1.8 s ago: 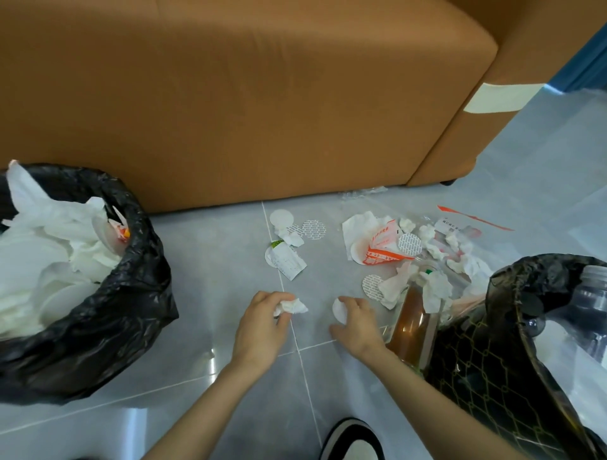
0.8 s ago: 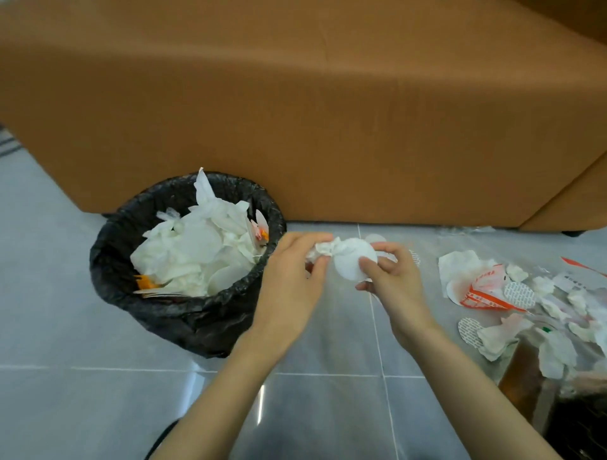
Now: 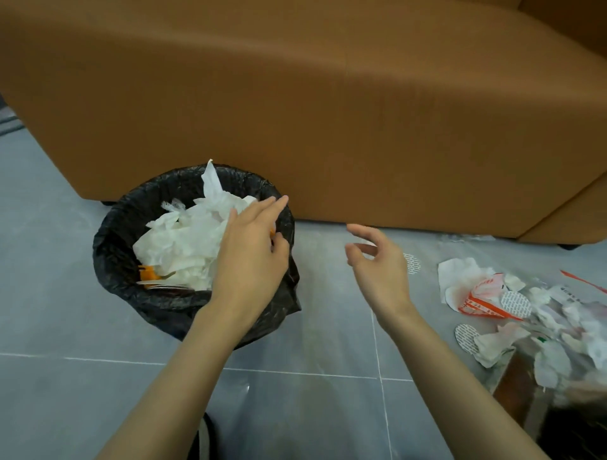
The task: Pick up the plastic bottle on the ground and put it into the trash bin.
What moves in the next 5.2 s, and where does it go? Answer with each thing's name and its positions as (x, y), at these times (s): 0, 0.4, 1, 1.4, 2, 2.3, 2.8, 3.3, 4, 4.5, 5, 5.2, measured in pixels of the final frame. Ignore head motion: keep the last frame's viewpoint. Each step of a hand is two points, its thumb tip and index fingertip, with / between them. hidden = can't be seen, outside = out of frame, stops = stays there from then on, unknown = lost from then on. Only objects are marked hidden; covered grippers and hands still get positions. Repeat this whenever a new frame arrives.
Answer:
plastic bottle with brown tea: (520, 389) (520, 389) (490, 368) (405, 331) (450, 305) outside outside outside outside stops
white round seal: (293, 249) (254, 243) stops
long white tissue piece: (499, 342) (499, 342) (499, 342) (499, 342) (499, 342) (499, 342) (499, 342) (499, 342) (499, 342) (499, 342) (358, 323) (360, 341)
crumpled white tissue wad: (551, 362) (551, 362) (551, 362) (551, 362) (551, 362) (551, 362) (551, 362) (551, 362) (551, 362) (551, 362) (458, 344) (421, 345)
left hand: (275, 228)/(283, 189) (395, 270)/(410, 236) (422, 334)/(429, 303) (385, 333)/(382, 308) (441, 285)/(442, 284) outside outside outside (536, 306)/(549, 290) (406, 306)/(395, 283) (375, 328)/(377, 301) (363, 340)/(380, 315)
right hand: (351, 243)/(345, 223) (466, 327)/(484, 312) (469, 381)/(502, 338) (408, 359)/(442, 347) (440, 331)/(463, 324) outside outside outside outside (484, 375)/(511, 356) (449, 358)/(475, 340) (418, 362)/(432, 339)

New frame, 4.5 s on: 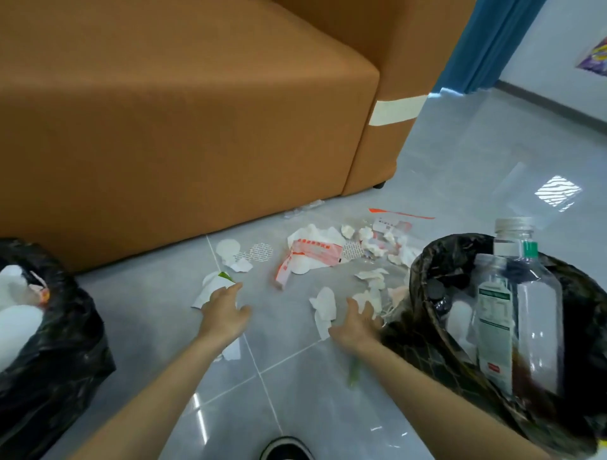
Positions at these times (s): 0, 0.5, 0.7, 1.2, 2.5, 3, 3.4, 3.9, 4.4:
long white tissue piece: (231, 349) (232, 325) (236, 340) (246, 362) outside hidden hidden hidden hidden
crumpled white tissue wad: (367, 302) (309, 309) (280, 327) (272, 347) outside outside stops
printed round seal: hidden hidden hidden hidden (223, 396) (223, 396) (223, 396) (233, 392) (268, 355)
left hand: (249, 301)/(238, 282) (238, 332)/(235, 304) (229, 350)/(241, 316) (237, 366)/(244, 348) outside outside (113, 287)/(118, 246) (169, 337)/(181, 307) (193, 327)/(197, 302)
right hand: (331, 323)/(348, 296) (307, 323)/(324, 295) (283, 341)/(292, 313) (272, 351)/(269, 330) outside (22, 284)/(16, 255) (207, 336)/(206, 315) (237, 401)/(236, 369) (269, 362)/(276, 348)

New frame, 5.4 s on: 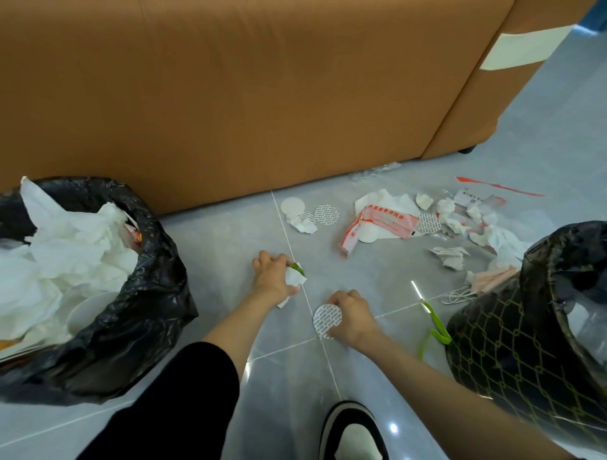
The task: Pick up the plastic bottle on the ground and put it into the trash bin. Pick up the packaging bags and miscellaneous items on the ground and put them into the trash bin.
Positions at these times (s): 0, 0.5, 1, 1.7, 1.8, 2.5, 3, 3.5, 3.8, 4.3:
white and green sachet: (293, 279) (284, 301) (213, 221) (4, 264) (4, 264) (4, 264) hidden hidden hidden hidden
printed round seal: (328, 321) (328, 317) (271, 225) (89, 251) stops
red and white packaging bag: (379, 223) (379, 223) (379, 223) (379, 223) (379, 223) (379, 223) (369, 221) (361, 232) (351, 254) (336, 299)
small white paper scrap: (303, 225) (303, 225) (303, 225) (303, 225) (303, 225) (303, 225) (310, 226) (309, 228) (307, 246) (290, 296)
white round seal: (292, 207) (292, 207) (292, 207) (292, 207) (292, 207) (292, 207) (292, 207) (292, 205) (294, 222) (276, 284)
white round seal: (368, 233) (368, 233) hidden hidden hidden hidden hidden (364, 263) (359, 285) (333, 341)
printed round seal: hidden hidden hidden hidden hidden hidden hidden (307, 215) (306, 234) (296, 311)
left hand: (297, 286)/(290, 262) (290, 300)/(272, 288) (206, 203)/(190, 191) (21, 243)/outside (26, 235)/outside (295, 213)/(298, 193) (308, 234)/(305, 212) (311, 233)/(314, 214) (304, 249)/(316, 233) (281, 301)/(289, 285)
right hand: (326, 330)/(328, 300) (343, 313)/(334, 302) (276, 231)/(282, 222) (93, 238)/(107, 206) (120, 233)/(128, 205) (349, 254)/(352, 240) (360, 221)/(375, 204) (346, 242)/(360, 219) (339, 261)/(352, 240) (324, 301)/(328, 291)

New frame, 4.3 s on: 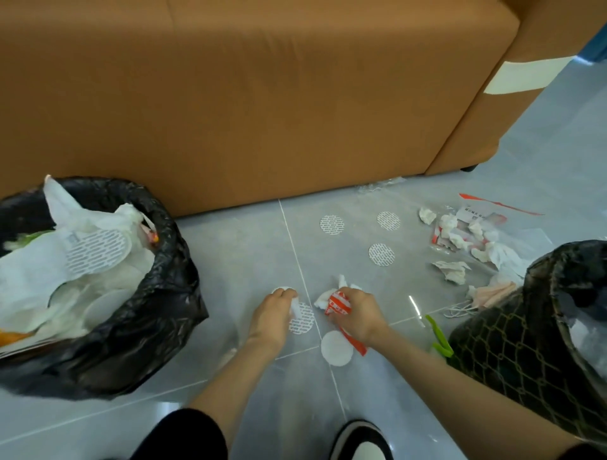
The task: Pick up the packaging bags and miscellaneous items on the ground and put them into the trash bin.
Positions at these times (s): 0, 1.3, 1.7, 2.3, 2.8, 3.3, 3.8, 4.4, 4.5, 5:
red and white packaging bag: (340, 308) (111, 224) (102, 271) (121, 301) (122, 298) (116, 257) stops
small white paper scrap: (294, 304) (71, 232) hidden hidden hidden hidden hidden hidden hidden hidden
white round seal: (282, 291) (273, 344) stops
printed round seal: (301, 319) (266, 396) stops
black bin with gold hexagon pattern: (541, 337) (541, 337) (541, 337) (541, 337) (541, 337) (541, 337) (541, 337) outside outside outside
left hand: (286, 309)/(295, 293) (46, 250)/(40, 220) (52, 291)/(54, 278) (32, 302)/outside (5, 295)/outside outside (312, 112)/(322, 44) (489, 225)/(501, 179) (492, 232)/(505, 184) (468, 248)/(474, 206)
right hand: (328, 310)/(332, 300) (61, 212)/(91, 189) (67, 268)/(58, 216) (85, 312)/(84, 265) (93, 316)/(82, 276) (76, 267)/(115, 186) (446, 238)/(436, 185) (596, 380)/(599, 307) outside outside

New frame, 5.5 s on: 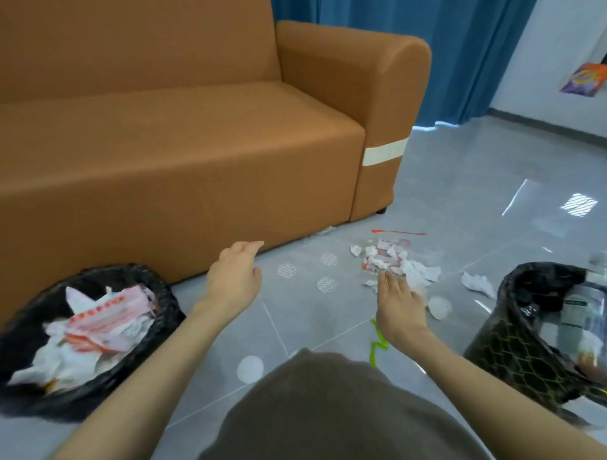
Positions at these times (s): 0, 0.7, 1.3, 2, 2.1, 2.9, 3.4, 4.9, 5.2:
white round seal: (250, 369) (250, 369) (250, 369) (250, 369) (250, 369) (250, 368) (248, 385) (244, 432) (243, 440)
printed round seal: (245, 411) (245, 411) (245, 411) (245, 411) (245, 411) (245, 411) (245, 411) (251, 413) (256, 423)
black-lined bin of paper waste: (87, 340) (142, 319) (275, 253) (257, 261) (243, 263) (239, 269) stops
left hand: (257, 261)/(260, 234) (186, 325)/(193, 300) (306, 267)/(312, 254) (274, 276)/(290, 257) (259, 283)/(274, 263) (251, 369)/(251, 339) (248, 384)/(248, 365) (247, 421)/(243, 414) (245, 429)/(245, 414)
right hand: (388, 305)/(385, 267) (317, 304)/(310, 278) (408, 310)/(399, 285) (371, 307)/(366, 284) (350, 313)/(345, 291) (296, 374)/(285, 350) (304, 367)/(300, 355) (308, 350)/(304, 342) (308, 352)/(303, 345)

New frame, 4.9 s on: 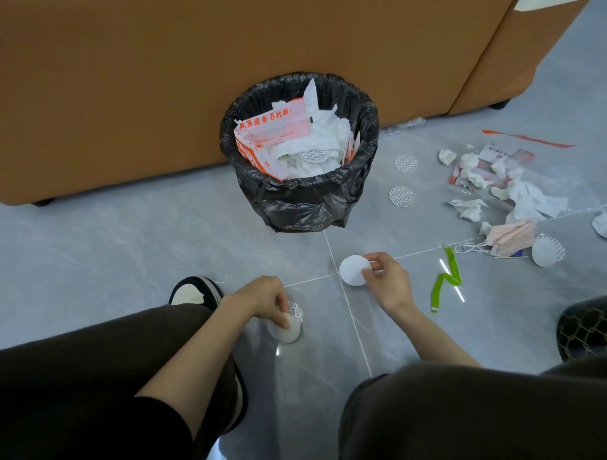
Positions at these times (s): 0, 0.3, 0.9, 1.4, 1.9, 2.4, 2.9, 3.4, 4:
white round seal: (285, 327) (283, 334) (329, 290) (330, 111) hidden hidden hidden hidden hidden
white round seal: (355, 270) (354, 272) (374, 234) (368, 123) (337, 143) (311, 160) stops
printed round seal: (294, 313) (297, 321) (329, 271) (310, 113) (302, 130) (295, 144) stops
green plastic strip: (446, 278) (446, 278) (446, 278) (446, 278) (446, 278) (448, 278) (469, 250) (487, 246) (469, 262)
pink face mask: (509, 237) (509, 237) (509, 237) (509, 237) (509, 237) (509, 237) (509, 237) (481, 262) (471, 289)
printed round seal: (401, 196) (401, 196) (401, 196) (401, 196) (401, 196) (401, 196) (401, 196) (403, 192) (411, 229)
left hand: (290, 324)/(286, 314) (287, 328)/(288, 315) (327, 282)/(328, 270) (314, 111)/(314, 94) (388, 120)/(387, 82) (434, 222)/(440, 199) (432, 228)/(438, 211) (420, 207)/(424, 184) (415, 229)/(410, 214)
right hand: (367, 270)/(364, 259) (367, 272)/(362, 262) (388, 233)/(385, 225) (392, 117)/(377, 106) (436, 183)/(433, 169) (438, 285)/(452, 256) (463, 256)/(465, 262) (494, 249)/(491, 247) (473, 267)/(487, 254)

